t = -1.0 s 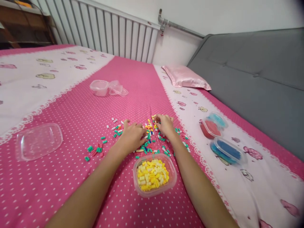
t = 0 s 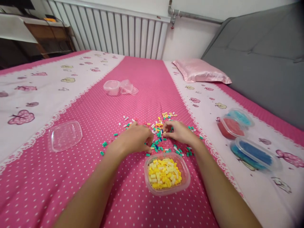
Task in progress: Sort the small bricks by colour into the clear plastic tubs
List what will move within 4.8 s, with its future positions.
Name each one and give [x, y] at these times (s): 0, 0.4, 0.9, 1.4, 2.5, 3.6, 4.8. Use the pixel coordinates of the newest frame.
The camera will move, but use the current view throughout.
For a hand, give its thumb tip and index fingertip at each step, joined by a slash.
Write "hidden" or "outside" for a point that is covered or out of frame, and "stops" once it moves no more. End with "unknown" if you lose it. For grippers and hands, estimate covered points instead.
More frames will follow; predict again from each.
long yellow strip of joined bricks: hidden hidden [151, 127] [154, 128] [155, 126] [149, 135] [155, 128]
left hand: [151, 148]/[149, 147] [151, 143]/[155, 143] [153, 130]/[152, 127] [155, 131]/[155, 129] [157, 128]/[154, 127] [143, 135]/[144, 136] [154, 130]/[151, 132]
right hand: [163, 135]/[164, 133] [162, 133]/[164, 131] [157, 133]/[156, 133] [156, 132]/[155, 131] [157, 127]/[159, 128] [155, 134]/[154, 134] [158, 128]/[158, 126]

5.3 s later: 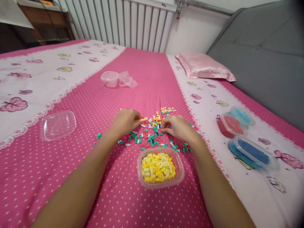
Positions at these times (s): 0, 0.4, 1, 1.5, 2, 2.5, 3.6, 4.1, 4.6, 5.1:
right hand: [162, 130]/[162, 131] [152, 158]/[154, 162] [168, 122]/[167, 124] [157, 121]/[156, 118] [156, 123]/[155, 124] [157, 132]/[157, 132] [169, 115]/[165, 115] [160, 121]/[159, 122] [159, 121]/[157, 121] [161, 125]/[156, 126]

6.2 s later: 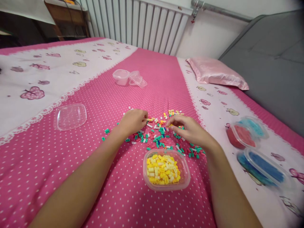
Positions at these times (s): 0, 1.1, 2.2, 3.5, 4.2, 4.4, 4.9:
long yellow strip of joined bricks: [149, 120] [150, 120] [152, 114] [160, 120] [162, 118] stops
left hand: [145, 120]/[145, 121] [146, 120]/[146, 121] [150, 116]/[149, 115] [159, 123]/[154, 125] [159, 123]/[155, 124] [158, 123]/[155, 124] [157, 122]/[157, 121]
right hand: [172, 127]/[167, 127] [158, 181]/[156, 187] [165, 121]/[160, 119] [161, 120]/[164, 120] [162, 118]/[164, 119] stops

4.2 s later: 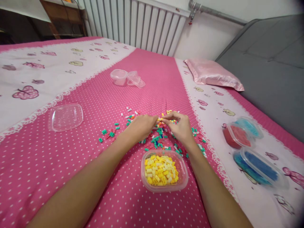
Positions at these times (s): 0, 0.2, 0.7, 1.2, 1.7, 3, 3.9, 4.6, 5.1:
left hand: [157, 123]/[153, 125] [156, 124]/[153, 125] [155, 123]/[155, 122] [161, 119]/[156, 119] [161, 118]/[158, 120] [162, 119]/[157, 119] [160, 126]/[161, 121] [152, 124]/[161, 117] [160, 121]/[162, 114]
right hand: [160, 119]/[162, 120] [159, 119]/[162, 121] [161, 118]/[162, 119] [162, 118]/[165, 115] [163, 117]/[163, 116] [163, 117]/[164, 113] [162, 120]/[160, 119] [163, 119]/[162, 118] [161, 119]/[158, 119]

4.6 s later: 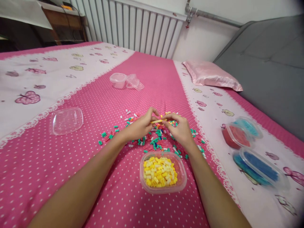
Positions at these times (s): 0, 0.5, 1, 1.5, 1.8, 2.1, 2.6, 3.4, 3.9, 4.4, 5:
long yellow strip of joined bricks: [158, 121] [156, 122] [155, 122] [154, 119] [152, 112] [143, 109] [151, 116] [161, 124] [164, 125] stops
left hand: [151, 126]/[159, 119] [158, 123]/[160, 116] [159, 122]/[159, 119] [162, 122]/[158, 122] [153, 114]/[152, 115] [141, 111]/[142, 110] [146, 116]/[148, 118] [162, 126]/[161, 128] [165, 127]/[159, 130] [166, 128]/[163, 131] [165, 125]/[162, 126]
right hand: [162, 121]/[160, 120] [159, 121]/[157, 121] [159, 121]/[157, 121] [159, 121]/[158, 120] [170, 114]/[168, 109] [163, 115]/[159, 113] [163, 115]/[162, 111] [164, 125]/[168, 120] [168, 126]/[172, 120] [169, 126]/[173, 121] [166, 124]/[166, 124]

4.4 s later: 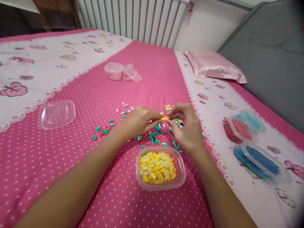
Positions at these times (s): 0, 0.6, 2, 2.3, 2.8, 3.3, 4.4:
long yellow strip of joined bricks: [163, 119] [162, 117] [158, 163] [155, 164] [152, 169] [149, 166] [156, 169]
left hand: [164, 122]/[161, 125] [163, 119]/[161, 120] [164, 125]/[163, 124] [161, 129]/[160, 129] [157, 131]/[157, 133] [155, 128]/[156, 131] [156, 120]/[159, 119]
right hand: [168, 120]/[172, 114] [165, 118]/[164, 117] [179, 158]/[181, 159] [174, 161]/[175, 158] [164, 167]/[166, 163] [162, 163]/[161, 164] [179, 115]/[174, 110]

